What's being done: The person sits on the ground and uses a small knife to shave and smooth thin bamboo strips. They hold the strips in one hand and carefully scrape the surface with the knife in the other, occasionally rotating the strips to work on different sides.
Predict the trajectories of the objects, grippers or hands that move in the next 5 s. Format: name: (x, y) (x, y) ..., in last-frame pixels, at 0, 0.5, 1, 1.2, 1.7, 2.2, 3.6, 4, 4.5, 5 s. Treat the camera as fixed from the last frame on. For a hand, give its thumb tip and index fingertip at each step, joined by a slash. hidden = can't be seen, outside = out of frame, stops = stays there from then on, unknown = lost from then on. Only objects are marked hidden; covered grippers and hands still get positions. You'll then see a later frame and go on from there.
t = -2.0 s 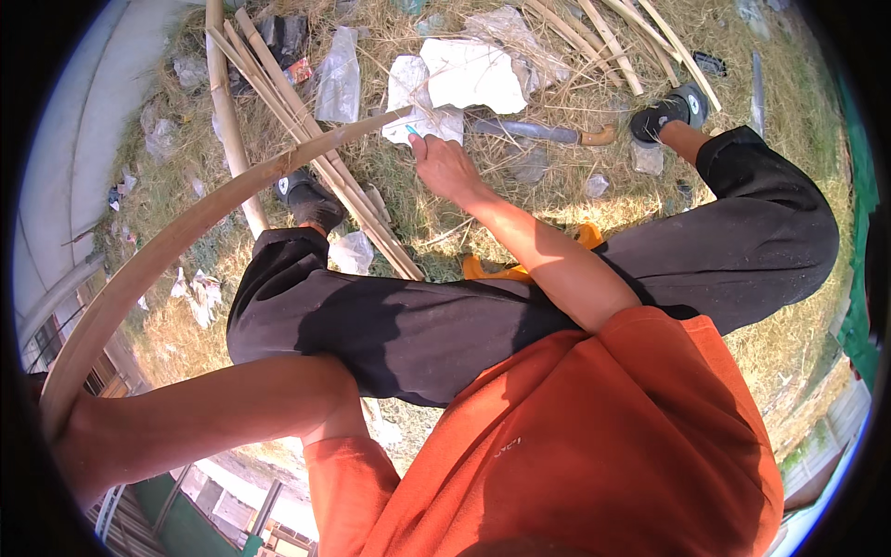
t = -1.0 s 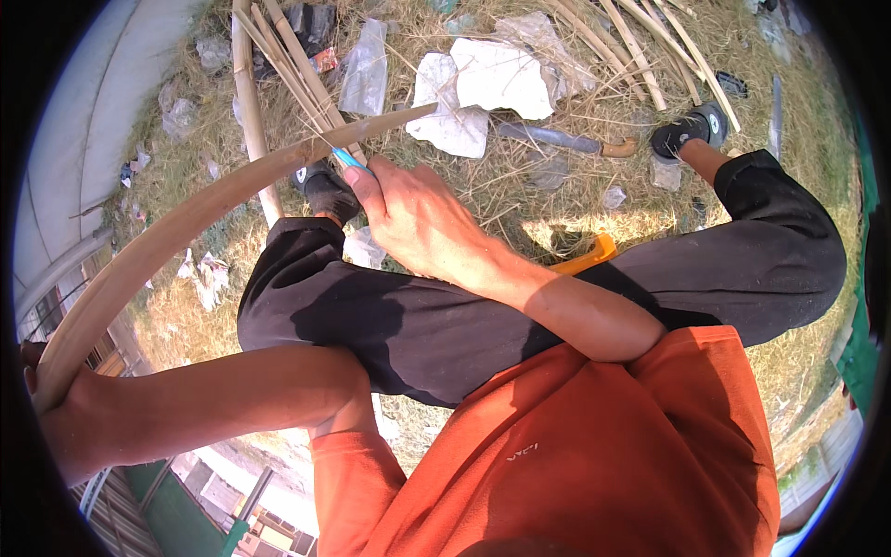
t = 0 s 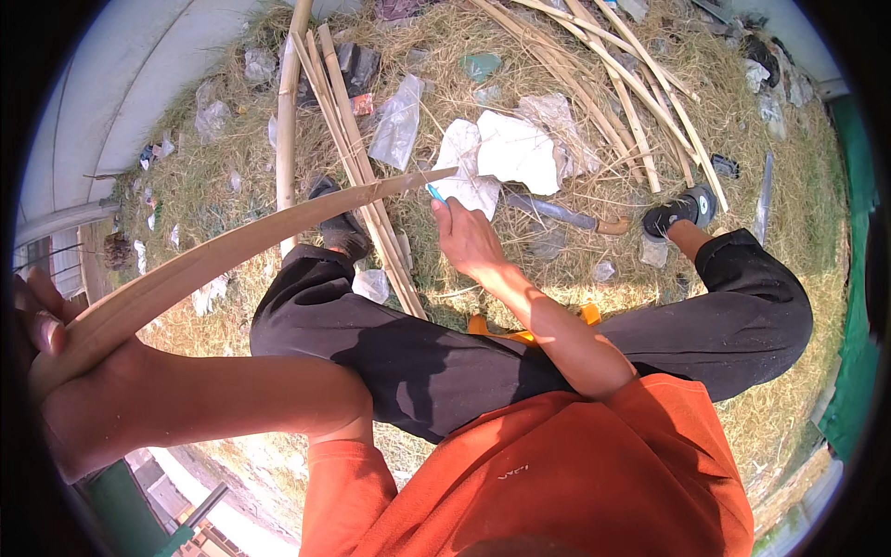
long flat bamboo strip: hidden (252, 250) (251, 248) (244, 254) (255, 272) (267, 268) (269, 257) (256, 266) (267, 222) (271, 212)
small blue-handled knife: (433, 192) (452, 187) (429, 189) (395, 213) (437, 212) (422, 218) (415, 211) (516, 235) (449, 196) (467, 192)
right hand: (441, 202)/(450, 220) (462, 191)/(471, 205) (437, 201)/(441, 224) (406, 225)/(423, 243) (437, 224)/(454, 234) (427, 239)/(444, 241) (422, 231)/(443, 229) (509, 223)/(518, 238) (450, 202)/(454, 221) (466, 192)/(473, 208)

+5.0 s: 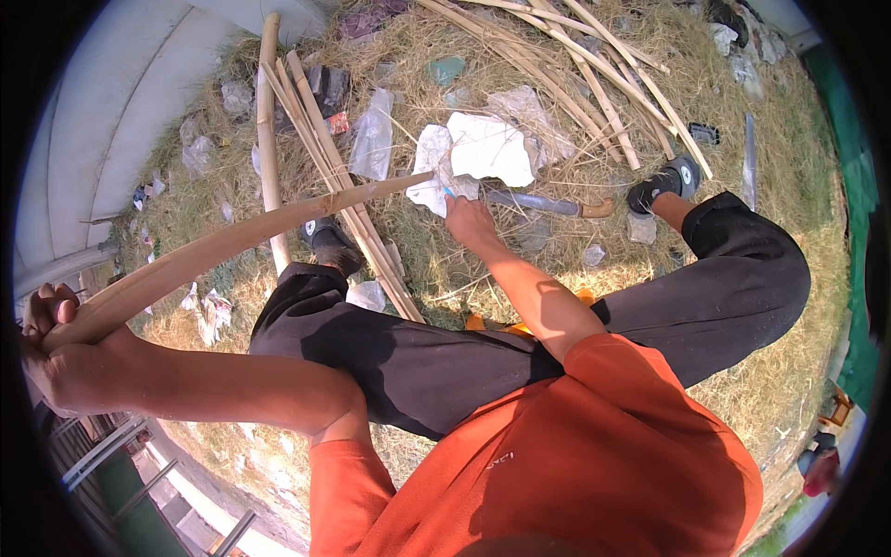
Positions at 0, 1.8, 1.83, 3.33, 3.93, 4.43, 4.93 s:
long flat bamboo strip: (258, 230) (250, 230) (259, 224) (168, 146) (169, 275) (205, 328) (234, 362)
small blue-handled knife: (448, 192) (529, 139) (536, 133) (190, 73) (447, 175) (399, 219) (358, 265)
right hand: (447, 192)/(457, 207) (569, 81)/(508, 79) (580, 83)/(519, 79) (176, 104)/(221, 167) (447, 203)/(446, 201) (404, 256)/(409, 238) (395, 300)/(403, 275)

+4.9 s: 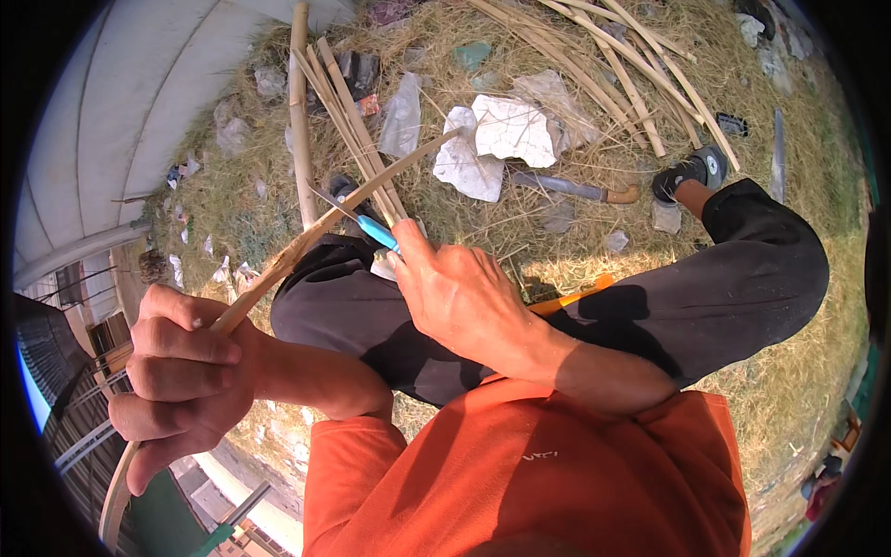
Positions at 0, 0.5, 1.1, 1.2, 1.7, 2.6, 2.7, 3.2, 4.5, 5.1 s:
long flat bamboo strip: (248, 301) (234, 305) (208, 311) (205, 312) (216, 302) (221, 306) (226, 301) (224, 309) (218, 290) (226, 285)
small blue-handled knife: (372, 227) (403, 196) (410, 182) (394, 192) (433, 172) (439, 189) (478, 186) (464, 179) (462, 163) (482, 177)
left hand: (143, 485)/(182, 420) (143, 463)/(183, 403) (150, 440)/(175, 347) (148, 436)/(171, 347) (141, 434)/(169, 353) (114, 436)/(148, 361) (116, 441)/(151, 368) (119, 440)/(155, 370) (111, 406)/(146, 345) (110, 416)/(142, 352)
right hand: (404, 261)/(414, 239) (416, 226)/(427, 212) (423, 209)/(431, 190) (412, 217)/(420, 197) (437, 196)/(446, 181) (456, 208)/(461, 198) (478, 204)/(485, 196) (473, 194)/(480, 189) (472, 177)/(480, 186) (477, 185)/(488, 190)

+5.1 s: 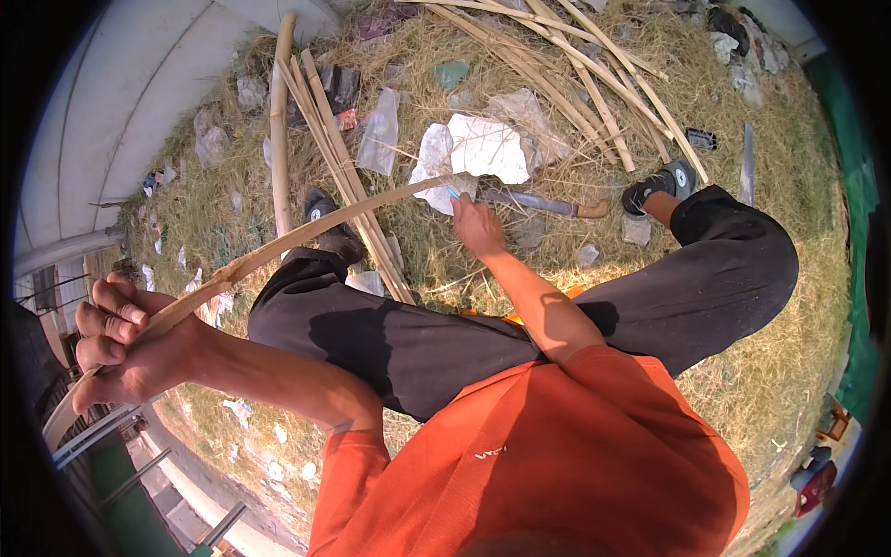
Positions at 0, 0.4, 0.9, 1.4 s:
small blue-handled knife: (455, 194) (450, 192) (457, 193) (474, 194)
left hand: (90, 418)/(124, 353) (86, 405)/(124, 340) (106, 431)/(139, 364) (107, 432)/(140, 368)
right hand: (451, 201)/(461, 206) (451, 198)/(463, 202) (456, 201)/(466, 207) (469, 200)/(479, 209)

